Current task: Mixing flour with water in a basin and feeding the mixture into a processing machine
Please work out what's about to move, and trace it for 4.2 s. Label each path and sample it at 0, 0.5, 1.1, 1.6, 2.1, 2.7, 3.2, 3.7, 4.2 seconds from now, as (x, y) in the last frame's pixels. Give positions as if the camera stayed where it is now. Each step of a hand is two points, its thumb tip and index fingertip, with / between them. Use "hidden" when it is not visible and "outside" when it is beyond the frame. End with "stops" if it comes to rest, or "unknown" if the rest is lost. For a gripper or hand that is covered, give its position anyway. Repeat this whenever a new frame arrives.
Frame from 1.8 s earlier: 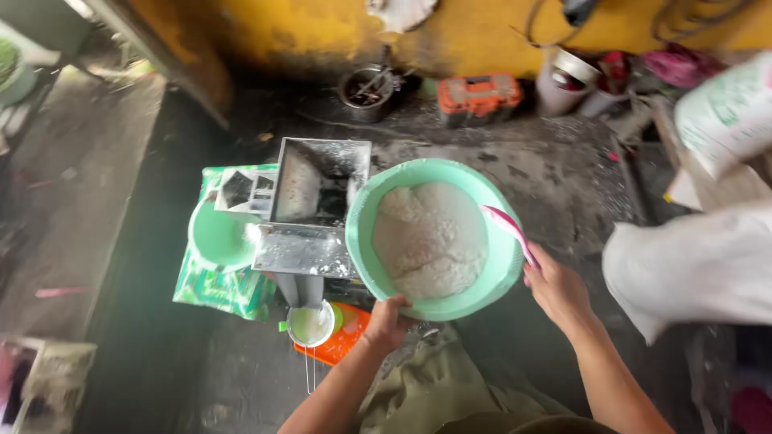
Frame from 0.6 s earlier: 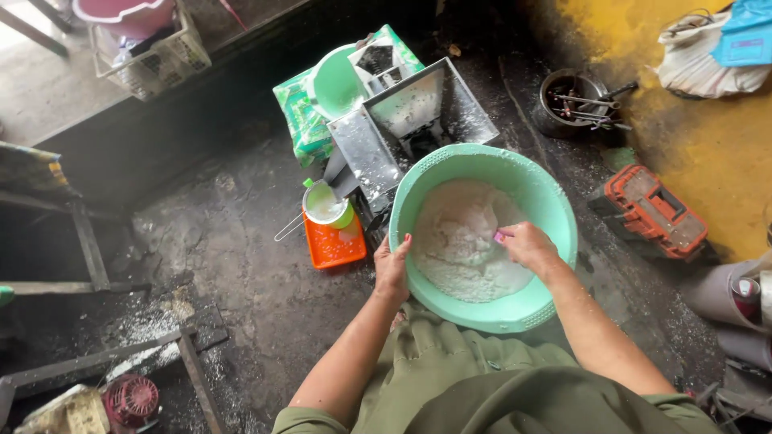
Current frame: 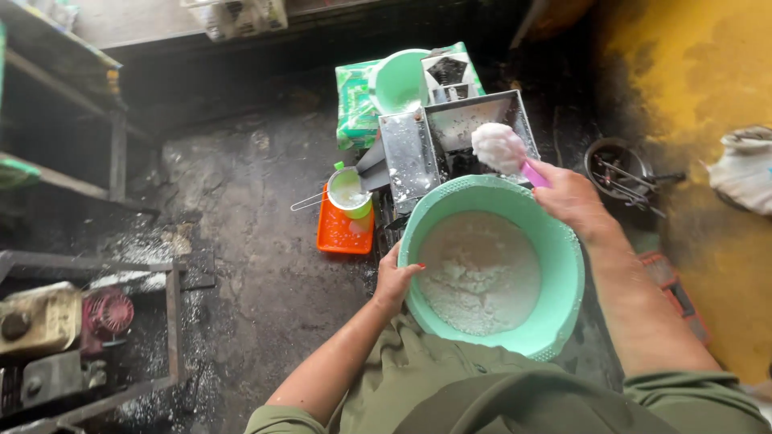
large mint green plastic basin: (491, 268) (505, 266) (502, 268) (509, 278) (501, 271) stops
pink plastic spoon: (514, 159) (559, 246) (530, 210) (524, 155) (555, 257) (516, 262) (506, 311) (523, 226) (521, 188)
left hand: (429, 267)/(417, 239) (444, 230)/(433, 219) (428, 269)/(410, 266) (439, 248)/(423, 235) (427, 272)/(410, 268) (440, 269)/(421, 251) (438, 265)/(417, 256) (433, 262)/(418, 251) (434, 266)/(416, 258)
right hand: (538, 192)/(524, 159) (611, 262)/(575, 248) (576, 223)/(553, 212) (579, 179)/(550, 171) (590, 273)/(572, 262) (529, 282)/(530, 284) (526, 320)/(524, 309) (555, 249)/(548, 240) (568, 214)/(548, 190)

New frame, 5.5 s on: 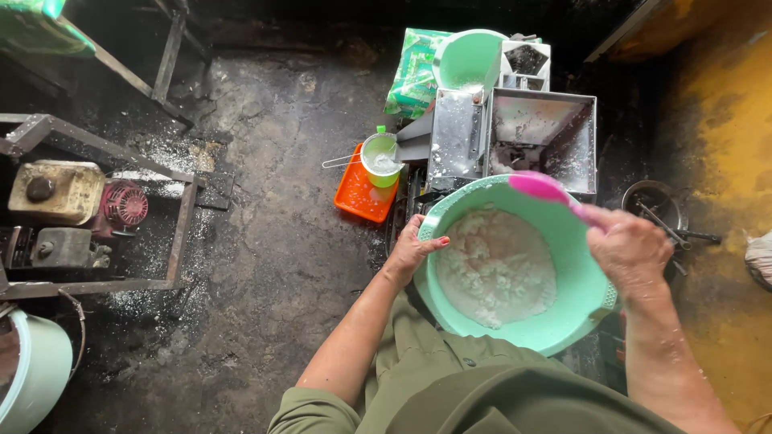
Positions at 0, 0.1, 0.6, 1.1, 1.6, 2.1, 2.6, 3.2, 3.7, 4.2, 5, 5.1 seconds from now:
pink plastic spoon: (552, 194) (541, 221) (550, 220) (561, 164) (512, 268) (554, 161) (562, 266) (562, 222) (568, 162) (549, 207) (523, 224) (512, 229)
left hand: (451, 240)/(435, 226) (452, 240)/(436, 225) (453, 240)/(438, 223) (454, 239)/(448, 195) (457, 218)/(451, 211) (455, 220)/(448, 218) (451, 223)/(444, 220) (442, 214)/(433, 214) (443, 217)/(436, 218) (436, 211)/(437, 215) (441, 216)/(437, 220) (442, 214)/(438, 219)
right hand: (596, 230)/(584, 211) (571, 254)/(556, 234) (579, 246)/(568, 233) (607, 199)/(590, 180) (535, 295)/(528, 279) (586, 189)/(572, 172) (581, 272)/(586, 279) (597, 249)/(581, 234) (616, 190)/(593, 174) (581, 229)/(572, 220) (556, 233)/(544, 228) (545, 247)/(536, 242)

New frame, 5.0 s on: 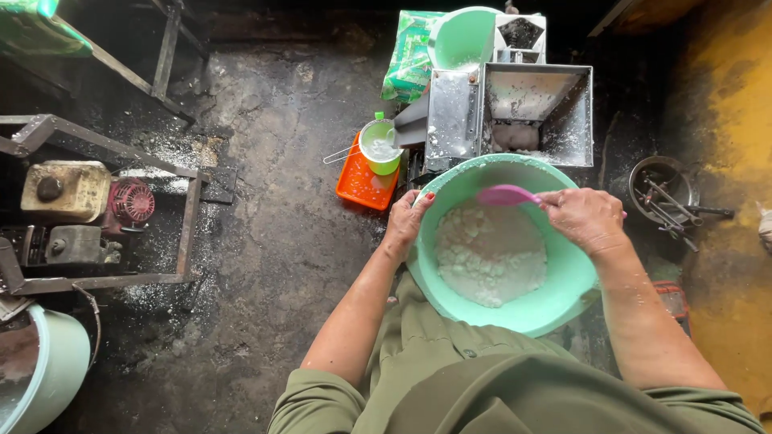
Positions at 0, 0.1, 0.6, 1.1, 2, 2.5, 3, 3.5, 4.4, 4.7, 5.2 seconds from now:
pink plastic spoon: (516, 197) (507, 204) (531, 209) (561, 117) (562, 168) (546, 144) (498, 249) (542, 136) (534, 227) (559, 128) (556, 242)
right hand: (550, 204)/(538, 200) (540, 220)/(532, 216) (561, 215)/(557, 213) (618, 159)/(581, 130) (599, 192)/(584, 179) (592, 182)/(571, 157) (534, 265)/(520, 250) (593, 169)/(564, 140) (572, 247)/(556, 232) (592, 167)/(580, 139) (575, 241)/(586, 254)

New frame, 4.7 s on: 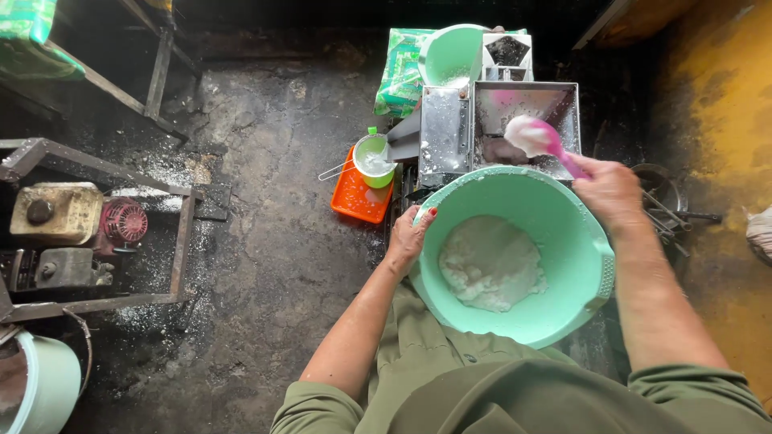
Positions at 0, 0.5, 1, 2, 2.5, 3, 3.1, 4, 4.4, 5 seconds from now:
large mint green plastic basin: (511, 257) (503, 255) (504, 256) (502, 149) (562, 60) (565, 60) (569, 60) (594, 49) (610, 48) (611, 57)
pink plastic spoon: (549, 143) (550, 255) (527, 251) (547, 140) (504, 101) (553, 58) (571, 32) (561, 94) (576, 80) (599, 57)
left hand: (434, 210)/(430, 217) (431, 210)/(425, 221) (428, 213)/(423, 218) (418, 206)/(408, 178) (478, 116)/(478, 56) (478, 125)/(479, 65) (478, 126)/(479, 65) (498, 139)/(524, 88) (509, 134)/(544, 86) (497, 123)/(531, 68)
right hand: (583, 181)/(570, 154) (570, 253)/(580, 267) (556, 271)/(545, 256) (560, 181)/(554, 159) (532, 128)/(519, 105) (580, 95)/(576, 69) (584, 75)/(585, 44) (554, 103)/(564, 99) (561, 104)/(571, 101) (622, 76)/(633, 89)

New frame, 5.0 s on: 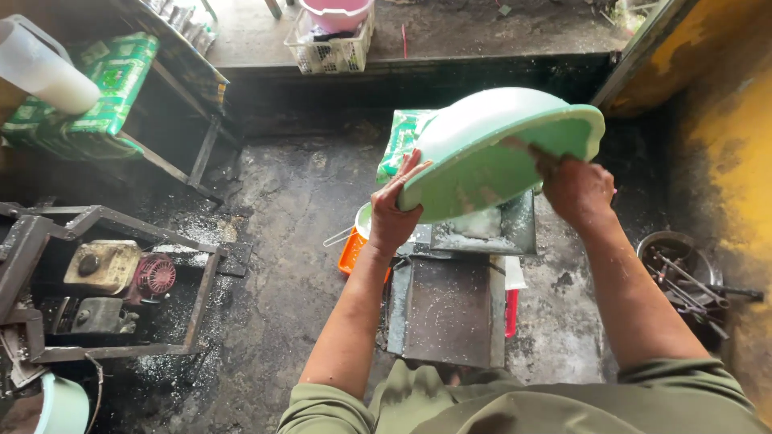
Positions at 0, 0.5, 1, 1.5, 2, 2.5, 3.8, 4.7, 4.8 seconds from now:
large mint green plastic basin: (501, 154) (499, 137) (491, 135) (431, 144) (269, 249) (255, 287) (275, 281) (284, 276) (285, 277)
pink plastic spoon: (521, 147) (510, 171) (499, 194) (487, 246) (448, 228) (456, 216) (475, 223) (479, 219) (484, 211)
left hand: (415, 206)/(429, 164) (415, 191)/(437, 154) (414, 177)/(423, 147) (362, 207)/(353, 192) (274, 303)/(268, 304) (262, 341)/(254, 337) (269, 343)/(257, 337) (279, 335)/(268, 329) (277, 338)/(266, 333)
right hand: (540, 164)/(559, 174) (516, 172)/(516, 166) (522, 198)/(534, 198) (521, 262)/(513, 264) (459, 240)/(468, 242) (476, 226)/(481, 232) (498, 228)/(482, 220) (487, 229)/(485, 224) (507, 218)/(497, 214)

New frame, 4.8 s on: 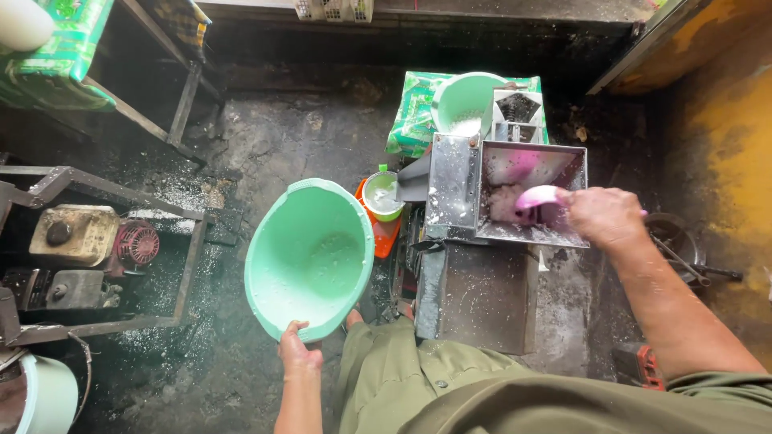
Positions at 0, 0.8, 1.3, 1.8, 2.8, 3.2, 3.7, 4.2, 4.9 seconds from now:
large mint green plastic basin: (310, 259) (322, 260) (319, 249) (325, 255) (335, 252) (328, 261) (319, 306) (301, 302) (184, 426)
pink plastic spoon: (545, 199) (537, 203) (534, 196) (518, 184) (527, 210) (535, 210) (560, 201) (551, 213) (460, 285)
left hand: (307, 325)/(292, 319) (317, 321)/(297, 326) (315, 313)/(290, 318) (322, 315)/(293, 328) (327, 314)/(297, 326) (327, 323)/(299, 335) (325, 360)/(315, 356) (302, 369)/(288, 361) outside
right hand: (574, 209)/(558, 202) (556, 202)/(567, 220) (563, 201)/(565, 206) (534, 195)/(547, 197) (538, 211)/(530, 206) (563, 217)/(547, 212) (585, 251)/(591, 213) (568, 263)/(576, 265) (472, 309)/(485, 282)

